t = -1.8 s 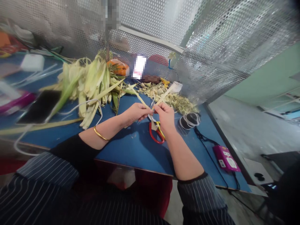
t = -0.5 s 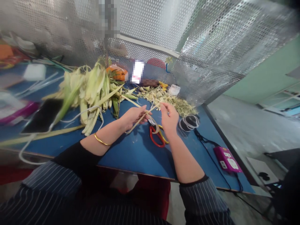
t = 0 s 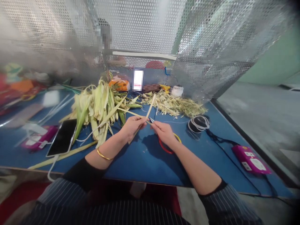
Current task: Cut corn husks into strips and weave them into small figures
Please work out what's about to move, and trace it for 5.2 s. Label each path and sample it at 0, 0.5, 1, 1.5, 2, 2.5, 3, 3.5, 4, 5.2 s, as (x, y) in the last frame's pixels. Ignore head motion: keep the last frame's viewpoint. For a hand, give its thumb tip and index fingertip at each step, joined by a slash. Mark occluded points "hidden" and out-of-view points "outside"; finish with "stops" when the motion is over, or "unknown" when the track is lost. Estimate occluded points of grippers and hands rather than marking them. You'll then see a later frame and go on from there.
woven corn husk strips: (147, 118) (144, 117) (152, 127) (149, 123) (148, 120) (147, 119) (154, 114) (148, 120) (147, 119) (144, 121)
left hand: (149, 118)/(149, 120) (143, 117)/(147, 117) (153, 127)/(153, 131) (150, 122)/(152, 126) (149, 123)/(150, 120) (148, 123)/(150, 119) (136, 112)/(143, 115) (149, 122)/(151, 119) (147, 120)/(149, 120) (145, 118)/(149, 122)
right hand: (152, 124)/(152, 130) (155, 121)/(153, 127) (154, 122)/(152, 125) (155, 121)/(153, 122) (150, 127)/(151, 130) (148, 128)/(147, 130) (156, 122)/(153, 123) (154, 126)/(150, 125) (153, 126)/(151, 128) (154, 127)/(153, 131)

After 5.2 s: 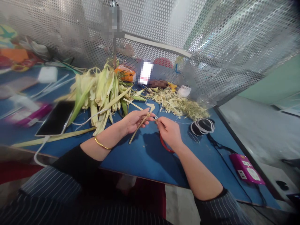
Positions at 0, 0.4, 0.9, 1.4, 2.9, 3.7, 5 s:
woven corn husk strips: (149, 114) (149, 114) (150, 115) (154, 116) (152, 123) (149, 119) (148, 112)
left hand: (151, 111)/(154, 116) (152, 114)/(154, 117) (152, 113)/(154, 117) (155, 116)/(157, 121) (153, 121)/(155, 126) (153, 114)/(156, 119) (153, 112)/(152, 116)
right hand: (158, 122)/(156, 126) (158, 121)/(157, 126) (160, 120)/(159, 125) (163, 117)/(161, 122) (156, 129)/(154, 129) (150, 130)/(146, 130) (155, 122)/(153, 122)

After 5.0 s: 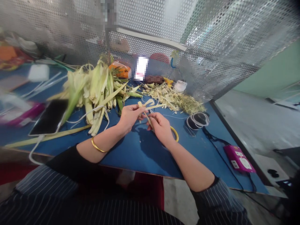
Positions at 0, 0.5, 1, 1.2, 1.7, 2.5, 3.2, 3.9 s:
woven corn husk strips: (143, 108) (151, 115) (151, 116) (149, 114) (148, 115) (150, 114) (151, 115) (155, 117)
left hand: (148, 108)/(147, 112) (151, 118)/(152, 122) (154, 122)/(154, 121) (151, 116)/(151, 116) (151, 115)/(147, 113) (151, 117)/(148, 116) (151, 118)/(149, 117) (152, 121)/(155, 121)
right hand: (151, 117)/(148, 118) (155, 117)/(152, 117) (154, 115)/(156, 120) (154, 113)/(155, 117) (153, 118)/(153, 119) (159, 120)/(161, 126) (154, 119)/(159, 127) (157, 113)/(157, 116)

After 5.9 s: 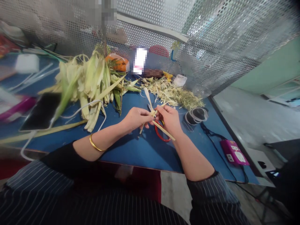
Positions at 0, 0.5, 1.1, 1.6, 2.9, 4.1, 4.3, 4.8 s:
woven corn husk strips: (153, 114) (146, 105) (146, 104) (145, 104) (152, 114) (156, 121) (155, 121) (151, 116)
left hand: (156, 117)/(154, 120) (149, 107)/(151, 106) (147, 104)/(149, 108) (147, 103)/(147, 105) (155, 113)/(152, 118) (162, 124)/(160, 130) (162, 123)/(161, 129) (156, 113)/(152, 120)
right hand: (159, 104)/(157, 109) (147, 115)/(147, 118) (142, 124)/(146, 129) (149, 111)/(150, 111) (155, 108)/(154, 113) (155, 110)/(156, 112) (154, 109)/(154, 111) (156, 109)/(156, 114)

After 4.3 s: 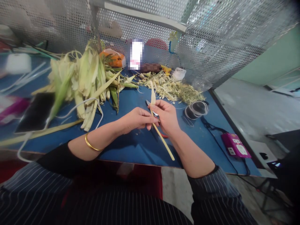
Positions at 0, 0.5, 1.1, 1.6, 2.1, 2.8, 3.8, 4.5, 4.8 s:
woven corn husk strips: (152, 117) (149, 112) (145, 97) (147, 101) (146, 103) (142, 102) (144, 103) (142, 97) (143, 98)
left hand: (159, 119)/(158, 125) (153, 109)/(150, 116) (147, 100)/(150, 99) (149, 105)/(150, 104) (147, 104)/(147, 103) (142, 97)/(144, 103) (147, 102)/(145, 105) (141, 96)/(144, 98) (143, 100)/(145, 100)
right hand: (151, 104)/(152, 107) (153, 105)/(154, 110) (156, 102)/(154, 105) (143, 112)/(142, 116) (156, 101)/(156, 100) (176, 93)/(175, 92) (148, 107)/(149, 112) (151, 105)/(151, 111) (153, 105)/(150, 108)

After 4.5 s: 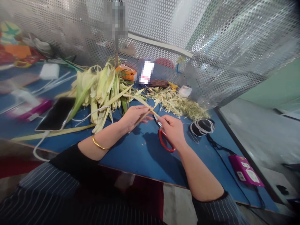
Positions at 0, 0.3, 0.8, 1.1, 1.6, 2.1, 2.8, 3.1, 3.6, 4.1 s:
woven corn husk strips: (151, 109) (152, 110) (152, 114) (154, 123) (154, 123) (152, 121) (155, 116) (154, 116) (155, 118) (156, 119)
left hand: (150, 108)/(153, 111) (152, 112)/(154, 112) (154, 115)/(153, 115) (156, 123)/(154, 124) (156, 122)/(155, 125) (155, 120)/(153, 125) (157, 117)/(155, 114) (156, 116)/(157, 118) (156, 118)/(158, 118) (157, 120)/(159, 120)
right hand: (159, 118)/(158, 123) (161, 118)/(158, 120) (158, 118)/(155, 118) (167, 112)/(165, 113) (177, 110)/(173, 112) (161, 116)/(160, 112) (157, 119)/(155, 124) (157, 119)/(154, 125) (156, 119)/(153, 119) (156, 119)/(157, 125)

